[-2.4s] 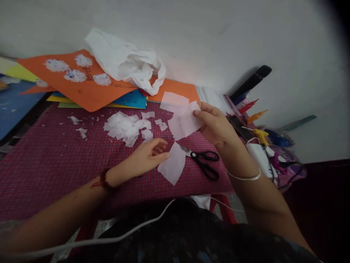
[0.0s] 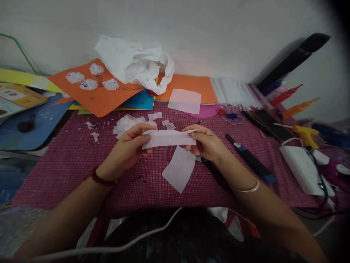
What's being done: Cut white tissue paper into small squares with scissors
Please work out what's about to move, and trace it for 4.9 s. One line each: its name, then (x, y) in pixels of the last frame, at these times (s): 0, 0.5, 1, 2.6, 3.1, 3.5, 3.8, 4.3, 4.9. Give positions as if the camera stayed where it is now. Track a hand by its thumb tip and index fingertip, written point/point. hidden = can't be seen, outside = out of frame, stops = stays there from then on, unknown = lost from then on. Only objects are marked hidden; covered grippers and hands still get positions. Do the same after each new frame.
long white tissue paper strip: (169, 138) (168, 142) (160, 135) (141, 126) (139, 124) (138, 124) (138, 124) (138, 127) (140, 130)
black-handled scissors: (212, 168) (212, 168) hidden (192, 168) (183, 168) (182, 168) (182, 165) (180, 164) (176, 164)
left hand: (153, 137)/(153, 131) (147, 132)/(147, 142) (155, 135)/(161, 136) (133, 124)/(130, 124) (130, 123)/(128, 122) (130, 122)/(129, 121) (131, 124)/(129, 122) (141, 128)/(135, 128) (145, 130)/(141, 130)
right hand: (189, 134)/(183, 134) (192, 138)/(191, 143) (179, 148)/(176, 150) (198, 191)/(182, 179) (187, 190)/(177, 185) (187, 190)/(175, 184) (188, 185)/(177, 180) (184, 180)/(170, 169) (180, 170)/(165, 167)

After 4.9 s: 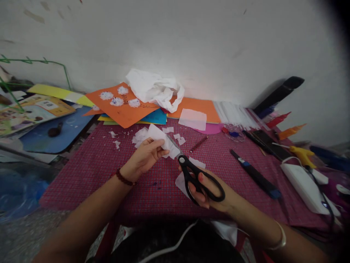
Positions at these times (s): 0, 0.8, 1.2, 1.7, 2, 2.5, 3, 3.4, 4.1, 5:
long white tissue paper strip: (163, 140) (174, 150) (174, 150) (173, 159) (168, 153) (161, 149) (166, 146) (165, 146) (156, 138) (160, 139)
black-handled scissors: (191, 171) (193, 166) (191, 166) (193, 163) (203, 153) (202, 167) (198, 158) (193, 152) (192, 144) (186, 148)
left hand: (167, 141)/(163, 140) (176, 151)/(175, 154) (178, 153)/(177, 157) (173, 161)/(176, 160) (168, 157)/(171, 156) (160, 151)/(169, 141) (161, 150)/(169, 134) (162, 149)/(168, 142) (157, 138)/(154, 139) (161, 142)/(159, 142)
right hand: (199, 174)/(183, 173) (204, 167)/(189, 173) (202, 169)/(187, 174) (205, 164)/(185, 166) (213, 156)/(192, 156) (208, 178)/(194, 171) (196, 171)/(186, 161) (191, 162)/(182, 156) (198, 152)/(183, 148) (189, 156)/(177, 154)

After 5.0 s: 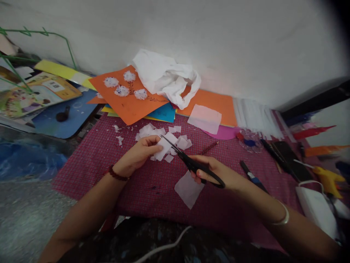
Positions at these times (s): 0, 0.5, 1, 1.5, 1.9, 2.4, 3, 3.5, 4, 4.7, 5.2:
long white tissue paper strip: (164, 145) (161, 138) (164, 148) (164, 145) (165, 142) (174, 148) hidden hidden hidden hidden hidden
black-handled scissors: (191, 163) (200, 166) (191, 166) (207, 171) (228, 175) (236, 175) stops
left hand: (165, 149)/(163, 147) (161, 144)/(159, 144) (167, 150)/(165, 151) (164, 146)/(161, 149) (166, 144)/(160, 145) (175, 150)/(165, 151) (161, 139)/(153, 143) (178, 158)/(174, 160) (176, 155)/(176, 158) (178, 151)/(177, 155) (183, 156)/(183, 153)
right hand: (194, 175)/(181, 162) (205, 180)/(188, 165) (190, 181)/(180, 162) (205, 190)/(195, 164) (233, 190)/(233, 174) (183, 154)/(178, 140) (187, 136)/(186, 127) (189, 135)/(187, 128) (186, 145)/(185, 143) (179, 153)/(181, 152) (182, 148)/(185, 149)

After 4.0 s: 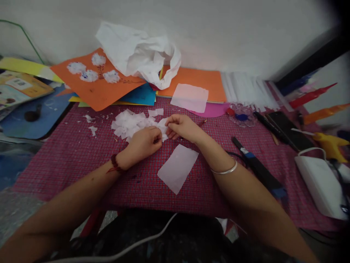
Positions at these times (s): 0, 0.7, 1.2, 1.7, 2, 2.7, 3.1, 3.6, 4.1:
left hand: (159, 140)/(158, 143) (156, 133)/(156, 137) (161, 137)/(161, 133) (158, 133)/(162, 134) (156, 134)/(160, 136) (157, 130)/(157, 137) (155, 131)/(157, 137) (158, 133)/(153, 139) (154, 133)/(155, 140)
right hand: (169, 127)/(166, 125) (157, 134)/(160, 133) (161, 129)/(164, 129) (160, 128)/(163, 132) (160, 127)/(164, 132) (158, 131)/(162, 135) (159, 130)/(163, 133) (158, 130)/(159, 131) (156, 129)/(160, 132)

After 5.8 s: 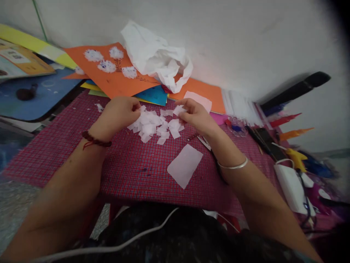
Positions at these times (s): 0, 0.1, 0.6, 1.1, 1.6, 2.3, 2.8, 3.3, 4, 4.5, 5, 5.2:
left hand: (138, 110)/(139, 112) (138, 111)/(140, 108) (157, 120)/(159, 120) (171, 134)/(170, 138) (166, 128)/(168, 131) (168, 130)/(167, 132) (144, 102)/(145, 105) (146, 98)/(130, 111) (158, 114)/(156, 120) (151, 114)/(148, 119) (156, 115)/(157, 117) (165, 119)/(165, 119)
right hand: (179, 116)/(172, 104) (175, 121)/(166, 109) (179, 134)/(178, 136) (172, 129)/(175, 129) (170, 128)/(174, 130) (171, 126)/(176, 129) (175, 114)/(181, 118) (173, 115)/(174, 118) (175, 114)/(179, 117) (180, 122)/(179, 121) (176, 121)/(178, 122) (171, 123)/(173, 123)

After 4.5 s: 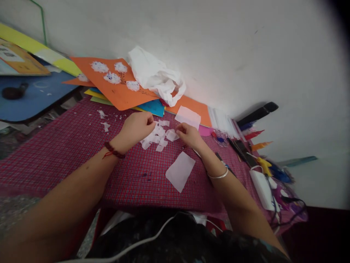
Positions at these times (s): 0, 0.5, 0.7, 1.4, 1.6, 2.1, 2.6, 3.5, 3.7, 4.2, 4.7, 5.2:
white tissue paper rectangle: (180, 172) (180, 172) (180, 172) (180, 172) (180, 172) (180, 172) (180, 172) (180, 172) (180, 172) (182, 172) (190, 146) (188, 150)
left hand: (153, 123)/(151, 127) (159, 124)/(159, 126) (167, 128)/(166, 128) (156, 114)/(156, 123) (163, 124)/(162, 122) (162, 123)/(159, 129) (149, 117)/(148, 118) (141, 101)/(142, 112) (144, 99)/(146, 113) (157, 111)/(155, 121) (179, 145)/(178, 139) (175, 145)/(174, 139)
right hand: (177, 131)/(175, 130) (174, 131)/(175, 132) (171, 132)/(173, 132) (170, 129)/(173, 129) (165, 127)/(166, 125) (166, 127)/(165, 121) (178, 127)/(175, 125) (182, 128)/(179, 123) (200, 146)/(198, 143) (184, 160)/(185, 156) (190, 134)/(193, 135) (188, 147)/(189, 143)

